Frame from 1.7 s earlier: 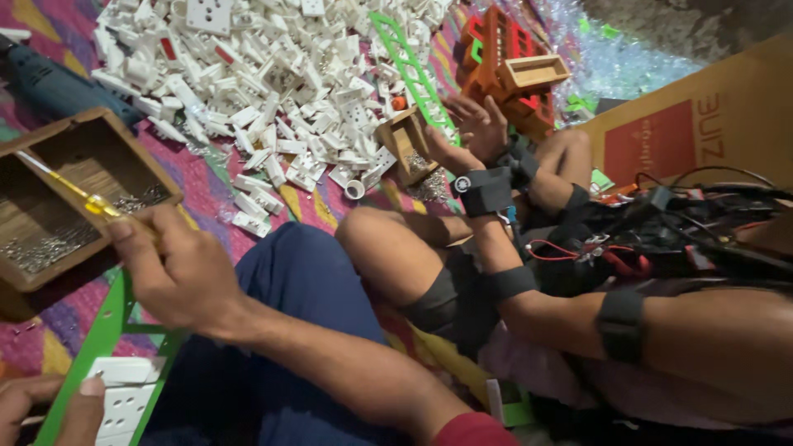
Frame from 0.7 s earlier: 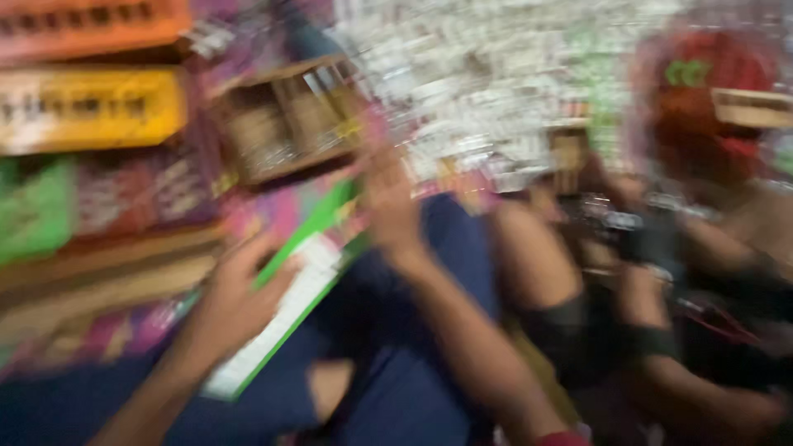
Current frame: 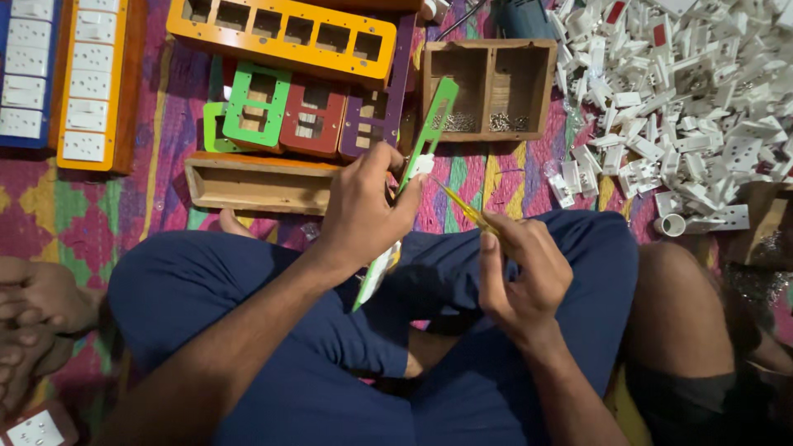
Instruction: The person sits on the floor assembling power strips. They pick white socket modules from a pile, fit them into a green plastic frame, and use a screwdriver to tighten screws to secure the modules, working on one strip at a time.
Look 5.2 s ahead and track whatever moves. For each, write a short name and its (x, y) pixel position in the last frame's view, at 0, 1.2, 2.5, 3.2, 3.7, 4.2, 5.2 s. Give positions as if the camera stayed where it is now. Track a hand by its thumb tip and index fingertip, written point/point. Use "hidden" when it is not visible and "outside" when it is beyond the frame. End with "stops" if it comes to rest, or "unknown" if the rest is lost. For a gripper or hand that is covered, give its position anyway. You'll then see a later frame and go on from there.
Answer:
long green faceplate with white sockets: (404, 196) (413, 241) (425, 229) (422, 228) (424, 228) (430, 227) (424, 221)
yellow screwdriver: (468, 211) (491, 324) (479, 302) (470, 298) (451, 310) (463, 301) (434, 278)
left hand: (423, 177)/(403, 169) (440, 218)/(431, 194) (458, 214)/(445, 189) (457, 213)/(443, 190) (459, 217)/(447, 192) (461, 216)/(449, 194) (451, 210)/(441, 187)
right hand: (489, 227)/(493, 210) (490, 237)/(502, 225) (503, 235)/(510, 225) (499, 234)/(507, 223) (492, 237)/(497, 229) (495, 245)/(513, 247) (473, 250)/(495, 246)

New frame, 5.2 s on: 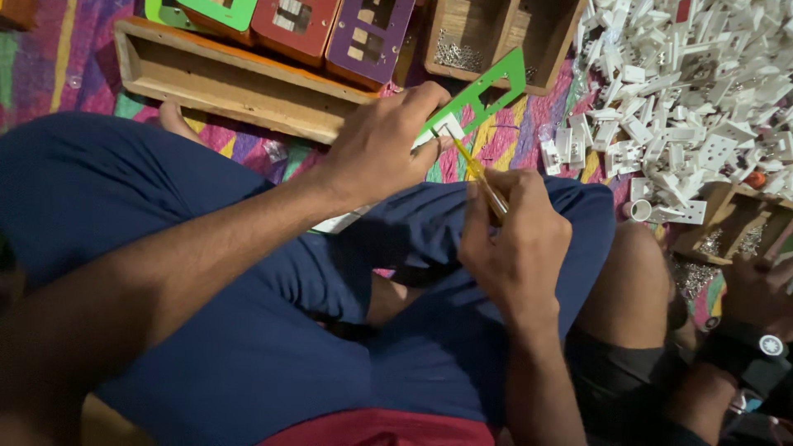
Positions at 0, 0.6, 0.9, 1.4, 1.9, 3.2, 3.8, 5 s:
long green faceplate with white sockets: (415, 146) (424, 151) (366, 82) (334, 57) (314, 16) (387, 145) (385, 140) (385, 132)
yellow screwdriver: (477, 172) (521, 166) (490, 139) (471, 85) stops
left hand: (448, 139)/(443, 108) (448, 137)/(441, 114) outside/(365, 4) outside/(379, 5) outside (393, 44)/(430, 129) (390, 39)/(426, 131) (369, 16)/(444, 72)
right hand: (468, 185)/(494, 183) (557, 158)/(535, 196) (492, 145)/(508, 144) (467, 30)/(469, 29) (456, 18)/(463, 23) (438, 134)/(439, 117) (423, 132)/(430, 117) (453, 120)/(433, 106)

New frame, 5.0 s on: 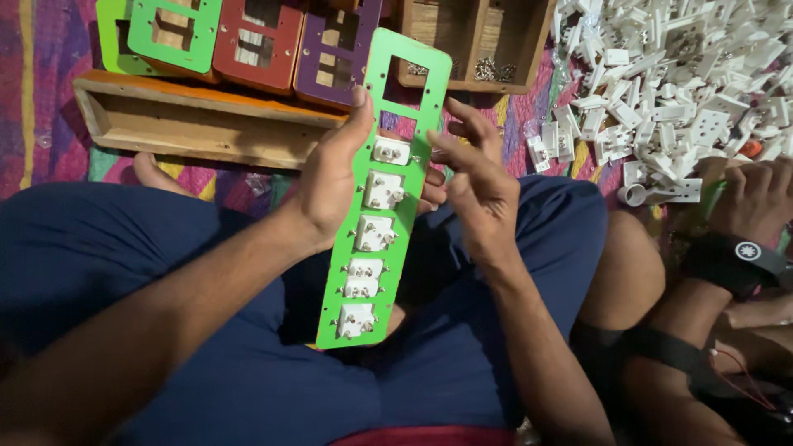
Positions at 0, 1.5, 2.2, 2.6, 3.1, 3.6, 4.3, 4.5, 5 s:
long green faceplate with white sockets: (382, 195) (380, 187) (379, 168) (393, 172) (373, 143) (378, 138) (384, 147) (376, 137) (346, 146)
left hand: (353, 91)/(433, 125) (340, 80)/(427, 122) (433, 177)/(380, 87) (447, 211)/(376, 102) (403, 147)/(353, 82) (400, 146)/(357, 78) (421, 148)/(376, 94) (415, 129)/(361, 71) (354, 44)/(363, 90)
right hand: (448, 178)/(426, 159) (481, 193)/(428, 145) (492, 69)/(494, 61) (474, 71)/(491, 63) (497, 73)/(496, 64) (419, 146)/(422, 133) (425, 148)/(433, 134) (451, 101)/(453, 91) (414, 57)/(408, 38)

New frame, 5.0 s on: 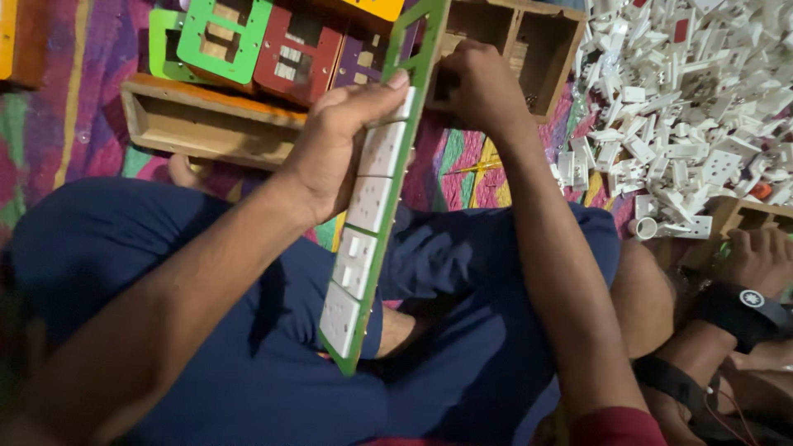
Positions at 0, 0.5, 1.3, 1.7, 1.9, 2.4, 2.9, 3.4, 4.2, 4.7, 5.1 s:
long green faceplate with white sockets: (382, 173) (374, 174) (380, 194) (389, 200) (388, 200) (387, 202) (385, 201) (383, 203) (389, 170) stops
left hand: (400, 81)/(401, 122) (390, 78)/(392, 115) (396, 106)/(413, 96) (411, 119)/(417, 109) (413, 118)/(418, 110) (413, 114)/(418, 110) (409, 114)/(417, 106) (408, 118)/(414, 112) (416, 106)/(420, 111) (417, 113)/(416, 119) (408, 108)/(400, 115)
right hand: (442, 87)/(437, 69) (460, 82)/(470, 72) (432, 154)/(435, 145) (433, 164)/(450, 149) (429, 164)/(447, 147) (435, 153)/(445, 141) (430, 155)/(444, 139) (433, 155)/(447, 145) (433, 142)/(448, 121) (437, 150)/(449, 139) (410, 172)/(425, 127)

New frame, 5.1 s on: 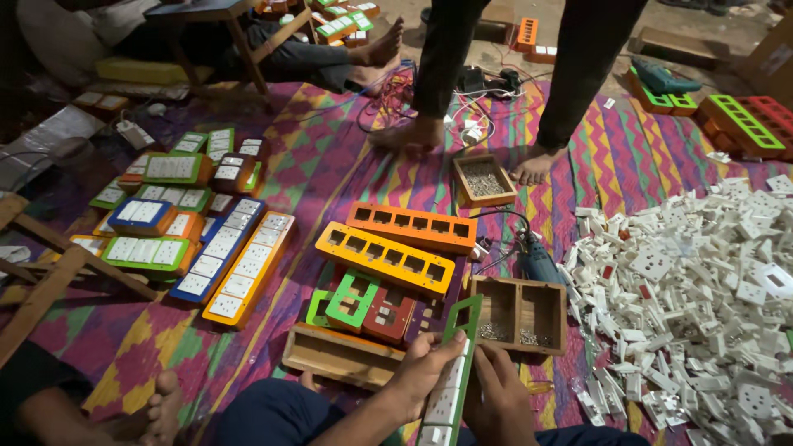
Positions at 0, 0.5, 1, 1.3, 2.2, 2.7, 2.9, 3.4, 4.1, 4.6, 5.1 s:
long green faceplate with white sockets: (451, 382) (463, 388) (442, 416) (448, 421) (439, 425) (455, 419) (450, 419) (438, 418) (427, 410) (427, 413) (426, 420)
white switch module: hidden hidden hidden hidden hidden hidden hidden hidden (580, 375) (580, 375) (577, 353)
left hand: (460, 335)/(456, 342) (476, 345)/(470, 347) (464, 349)/(464, 350) (468, 350)/(469, 357) (474, 370)/(461, 360) (493, 410)/(460, 365) (493, 415)/(460, 367) (483, 408)/(451, 365) (470, 397)/(440, 363) (470, 399)/(441, 366) (470, 405)/(442, 367)
right hand: (464, 374)/(469, 343) (481, 385)/(475, 343) (493, 395)/(479, 350) (496, 399)/(486, 366) (492, 349)/(494, 326) (480, 334)/(487, 329) (486, 335)/(489, 333) (499, 331)/(501, 320) (598, 350)/(604, 359) (567, 363)/(572, 346) (568, 360)/(578, 337)

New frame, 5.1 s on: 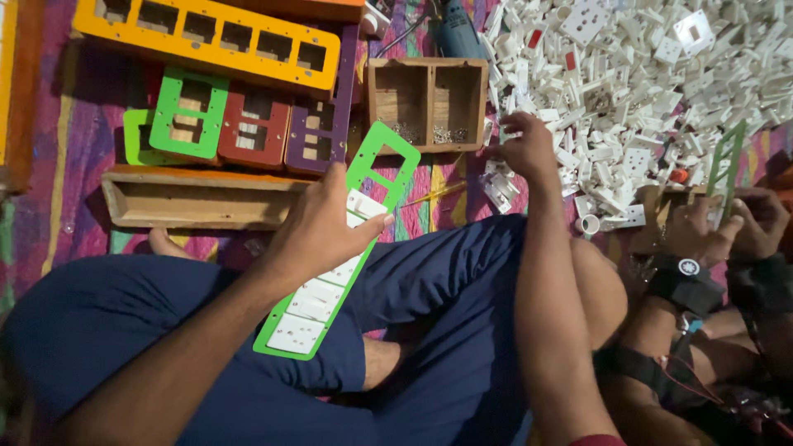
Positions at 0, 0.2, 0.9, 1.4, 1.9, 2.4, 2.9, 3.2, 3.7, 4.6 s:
long green faceplate with white sockets: (337, 244) (336, 244) (336, 228) (340, 225) (345, 233) (342, 232) (347, 228) (350, 230) (345, 230) (338, 228)
white switch module: (497, 138) (496, 128) (466, 96) (406, 164) (399, 163) (377, 173) (381, 176) (387, 180) (381, 179) (371, 175)
left hand: (385, 219)/(348, 182) (385, 219)/(347, 180) (383, 200)/(346, 168) (387, 203)/(350, 160) (395, 214)/(367, 175) (390, 212)/(363, 169) (395, 196)/(364, 167) (399, 202)/(367, 177) (392, 202)/(364, 169) (382, 196)/(354, 155)
right hand: (484, 146)/(496, 119) (482, 128)/(486, 108) (481, 104)/(472, 96) (416, 173)/(410, 147) (406, 171)/(404, 140) (389, 178)/(383, 157) (428, 127)/(426, 119) (397, 138)/(395, 129) (450, 129)/(456, 119) (452, 106)/(454, 103)

